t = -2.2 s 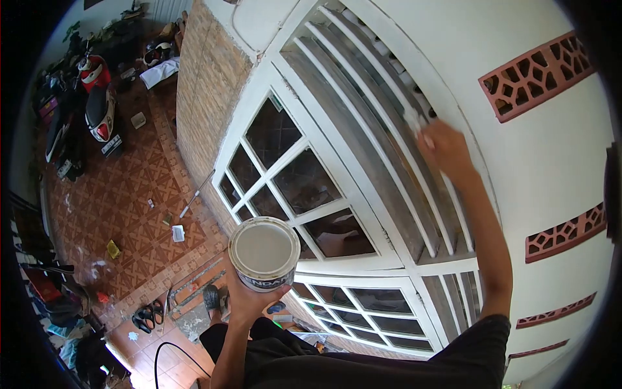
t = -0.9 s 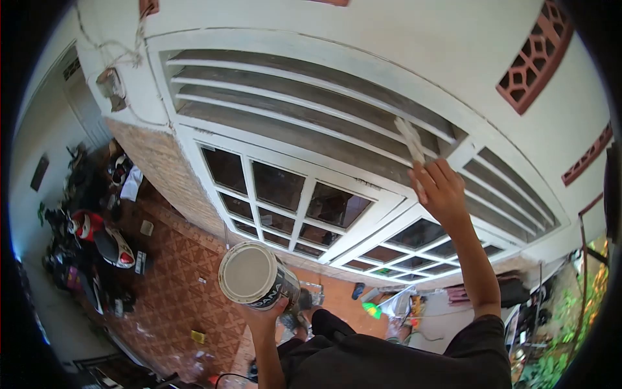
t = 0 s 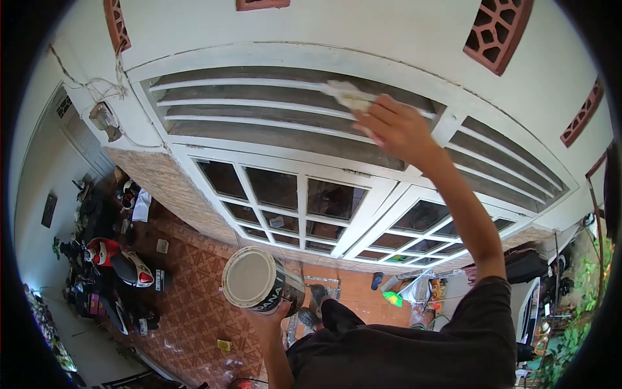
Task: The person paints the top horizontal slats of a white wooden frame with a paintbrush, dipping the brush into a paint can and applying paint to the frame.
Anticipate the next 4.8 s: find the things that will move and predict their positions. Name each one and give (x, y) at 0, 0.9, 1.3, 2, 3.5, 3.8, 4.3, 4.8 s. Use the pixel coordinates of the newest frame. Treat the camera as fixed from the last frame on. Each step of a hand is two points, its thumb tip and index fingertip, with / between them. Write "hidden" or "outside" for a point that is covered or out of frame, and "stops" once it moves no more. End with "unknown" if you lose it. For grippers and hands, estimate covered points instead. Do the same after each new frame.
open paint can: (263, 282) (264, 286) (268, 285) (273, 289) (283, 291) stops
paintbrush with red-tipped handle: (360, 103) (405, 119) (388, 117) (432, 129) (377, 129) (435, 134) (429, 137) (398, 161)
left hand: (287, 302)/(246, 276) (289, 307)/(247, 276) (292, 308)/(248, 277) (295, 313)/(251, 282) (302, 314)/(262, 281) (303, 316)/(261, 281) (309, 317)/(268, 281) (308, 317)/(266, 282)
right hand: (365, 124)/(368, 121) (408, 140)/(407, 133) (397, 140)/(394, 131) (427, 142)/(432, 138) (380, 144)/(383, 140) (422, 142)/(426, 138) (419, 150)/(423, 145) (402, 175)/(407, 168)

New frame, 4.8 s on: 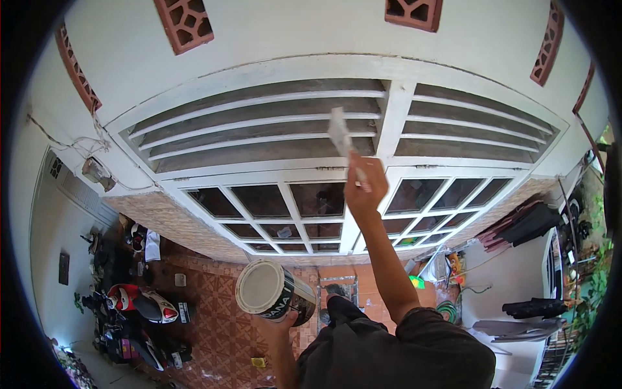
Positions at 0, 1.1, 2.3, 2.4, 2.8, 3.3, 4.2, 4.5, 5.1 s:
open paint can: (274, 293) (271, 295) (255, 310) (253, 310) (240, 320) (229, 323) (239, 314) (239, 311) (235, 309)
paintbrush with red-tipped handle: (347, 148) (324, 94) (286, 94) (313, 103) (208, 113) (168, 141) (173, 108) (145, 128) (143, 122)
left hand: (294, 312)/(257, 287) (290, 312)/(255, 287) (278, 325)/(239, 303) (275, 324)/(238, 304) (263, 334)/(228, 319) (251, 334)/(219, 319) (267, 327)/(233, 314) (266, 325)/(232, 312) (259, 323)/(227, 309)
right hand: (354, 160)/(357, 152) (337, 103)/(333, 96) (290, 105)/(293, 95) (308, 112)/(312, 103) (207, 118)/(206, 112) (175, 147)/(175, 143) (170, 111)/(173, 106) (142, 127)/(146, 120) (136, 122)/(140, 117)

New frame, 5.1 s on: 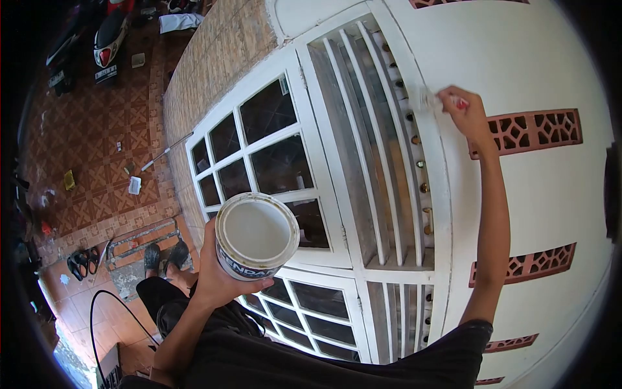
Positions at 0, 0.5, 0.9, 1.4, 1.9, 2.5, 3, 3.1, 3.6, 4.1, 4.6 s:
open paint can: (257, 236) (247, 224) (247, 216) (246, 208) (234, 207) (229, 206) (236, 213) (235, 212) (240, 216) (254, 229) (289, 259)
paintbrush with red-tipped handle: (437, 101) (415, 58) (395, 33) (395, 54) (402, 50) (407, 42) (405, 35) (414, 47) (436, 80) (442, 211) (316, 302)
left hand: (273, 284)/(235, 216) (266, 270)/(221, 203) (267, 263)/(220, 196) (267, 253)/(220, 190) (253, 253)/(209, 193) (254, 247)/(206, 195) (259, 255)/(211, 198) (257, 254)/(210, 196) (263, 264)/(217, 197) (271, 277)/(233, 209) (291, 299)/(277, 240)
right hand: (442, 98)/(441, 97) (418, 58)/(417, 57) (404, 35)/(403, 36) (398, 54)/(401, 54) (402, 39)/(404, 39) (408, 40)/(409, 40) (411, 34)/(413, 36) (420, 49)/(422, 51) (438, 85)/(439, 86) (441, 215)/(445, 215) (318, 305)/(318, 304)

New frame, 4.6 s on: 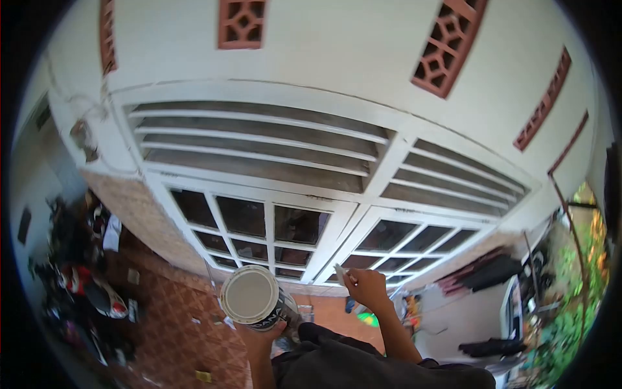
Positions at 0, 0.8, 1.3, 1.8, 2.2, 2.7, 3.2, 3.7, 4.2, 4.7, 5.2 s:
open paint can: (258, 300) (312, 283) (326, 268) (316, 258) (313, 253) (314, 252) (309, 251) (321, 251) (315, 253) (315, 252) (313, 258)
paintbrush with red-tipped handle: (344, 276) (394, 258) (404, 219) (397, 173) (387, 205) (401, 178) (396, 165) (394, 172) (400, 177) (385, 205) (369, 231)
left hand: (285, 322)/(244, 295) (328, 309)/(298, 276) (345, 294)/(316, 262) (337, 282)/(300, 251) (333, 275)/(298, 246) (332, 275)/(298, 244) (329, 274)/(292, 244) (339, 271)/(311, 247) (332, 277)/(301, 247) (333, 276)/(303, 247) (331, 283)/(300, 253)
right hand: (346, 277)/(348, 275) (409, 266)/(402, 264) (412, 230)/(407, 223) (403, 181)/(400, 174) (395, 210)/(391, 205) (406, 179)/(401, 173) (402, 170)/(398, 162) (404, 184)/(397, 176) (407, 190)/(401, 182) (394, 213)/(389, 205) (377, 235)/(372, 230)

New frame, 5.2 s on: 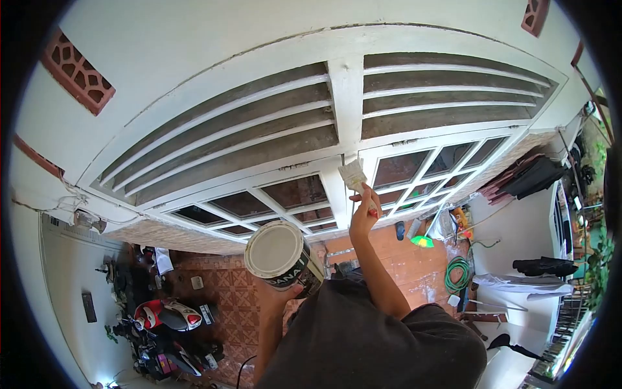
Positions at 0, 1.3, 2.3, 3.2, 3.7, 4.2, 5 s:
open paint can: (282, 259) (280, 295) (281, 296) (280, 303) (286, 301) (286, 303) (266, 317)
paintbrush with red-tipped handle: (359, 187) (352, 196) (341, 175) (325, 178) (401, 175) (315, 210) (319, 246)
left hand: (302, 287)/(272, 252) (299, 319)/(272, 287) (296, 317)/(271, 291) (293, 325)/(271, 297) (299, 324)/(274, 294) (301, 327)/(275, 297) (288, 336)/(253, 311)
right hand: (369, 190)/(363, 183) (364, 198)/(360, 191) (346, 180)/(345, 174) (335, 185)/(331, 176) (405, 183)/(404, 175) (326, 211)/(318, 207) (326, 240)/(324, 239)

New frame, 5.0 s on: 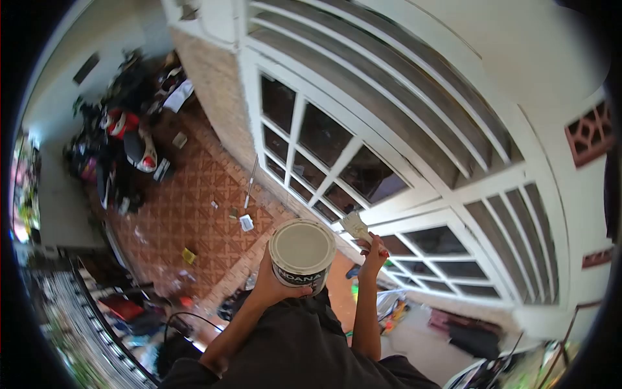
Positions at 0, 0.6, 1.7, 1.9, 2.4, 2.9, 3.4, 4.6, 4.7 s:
open paint can: (302, 255) (254, 243) (238, 254) (232, 261) (234, 251) (237, 243) (234, 239) (236, 236) (237, 242)
paintbrush with red-tipped handle: (363, 234) (322, 228) (308, 232) (295, 242) (283, 246) (287, 246) (284, 237) (239, 212) (229, 219)
left hand: (312, 291)/(287, 236) (271, 274)/(235, 232) (254, 268)/(217, 253) (245, 269)/(212, 258) (244, 252)/(222, 245) (249, 241)/(228, 233) (248, 235)/(226, 224) (251, 248)/(212, 225) (253, 255)/(212, 232)
right hand: (376, 237)/(371, 233) (327, 220)/(320, 220) (310, 225)/(307, 227) (298, 235)/(296, 238) (287, 241)/(285, 244) (292, 241)/(290, 245) (294, 232)/(289, 236) (253, 186)/(257, 202) (232, 207)/(240, 216)

